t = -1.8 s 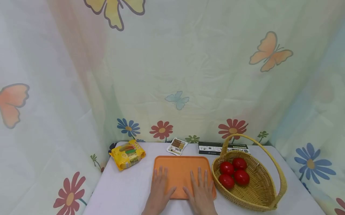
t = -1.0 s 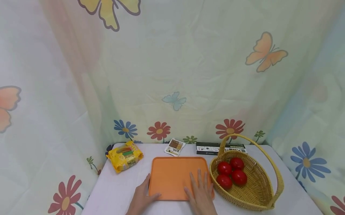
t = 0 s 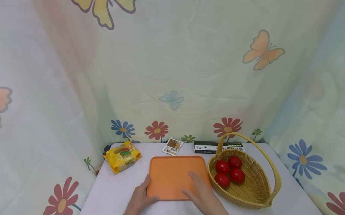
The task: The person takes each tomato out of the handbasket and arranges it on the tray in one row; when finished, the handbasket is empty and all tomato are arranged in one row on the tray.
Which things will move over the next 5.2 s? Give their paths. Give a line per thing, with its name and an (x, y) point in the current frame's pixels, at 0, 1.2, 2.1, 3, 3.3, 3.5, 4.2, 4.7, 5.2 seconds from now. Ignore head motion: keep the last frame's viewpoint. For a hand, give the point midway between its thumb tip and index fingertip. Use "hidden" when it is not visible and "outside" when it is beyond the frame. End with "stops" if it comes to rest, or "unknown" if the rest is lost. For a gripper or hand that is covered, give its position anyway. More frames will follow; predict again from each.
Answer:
right hand: (192, 181) (225, 158) (227, 160) (227, 164) (227, 165) (227, 165) (227, 165) (227, 163) (227, 161)

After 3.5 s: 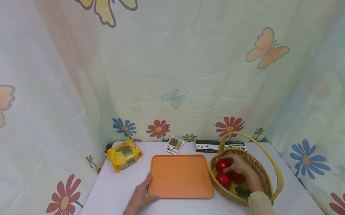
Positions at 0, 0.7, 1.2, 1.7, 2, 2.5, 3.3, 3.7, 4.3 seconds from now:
red tomato: (223, 166) (223, 166) (223, 164) (223, 161) (219, 161) (203, 166) (187, 170) (179, 174) (169, 179)
right hand: (228, 165) (228, 164) (229, 163) (228, 160) (225, 162) (209, 165) (191, 169) (183, 173) (173, 178)

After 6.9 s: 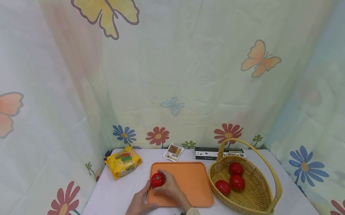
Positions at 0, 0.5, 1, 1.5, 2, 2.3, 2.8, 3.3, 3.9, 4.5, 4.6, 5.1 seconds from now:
right hand: (162, 178) (165, 175) (170, 169) (191, 163) (214, 157) (222, 156) (230, 158) (238, 158) (240, 163) stops

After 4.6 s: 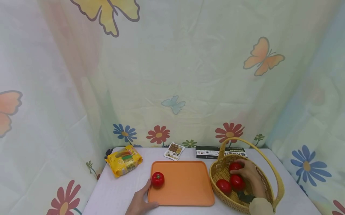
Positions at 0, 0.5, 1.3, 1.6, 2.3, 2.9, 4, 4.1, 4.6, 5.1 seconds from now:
red tomato: (236, 168) (236, 167) (235, 165) (234, 164) (227, 168) (212, 170) (184, 174) (183, 174) (175, 179) (173, 181)
right hand: (241, 166) (241, 165) (242, 162) (241, 161) (231, 164) (216, 169) (188, 173) (186, 174) (179, 176) (178, 180)

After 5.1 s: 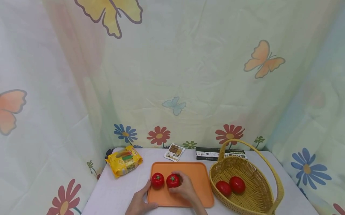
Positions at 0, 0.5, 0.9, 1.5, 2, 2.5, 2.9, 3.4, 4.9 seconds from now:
right hand: (178, 181) (176, 180) (176, 180) (176, 180) (179, 175) (187, 169) (198, 165) (217, 166) (234, 174)

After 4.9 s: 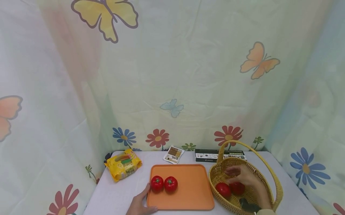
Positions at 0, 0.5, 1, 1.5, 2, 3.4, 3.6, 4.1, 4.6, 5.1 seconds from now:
red tomato: (237, 188) (237, 188) (237, 186) (235, 186) (233, 183) (229, 175) (229, 173) (223, 169) (215, 169) (206, 171)
right hand: (233, 175) (234, 179) (237, 182) (239, 183) (239, 181) (234, 172) (234, 169) (229, 166) (222, 166) (212, 169)

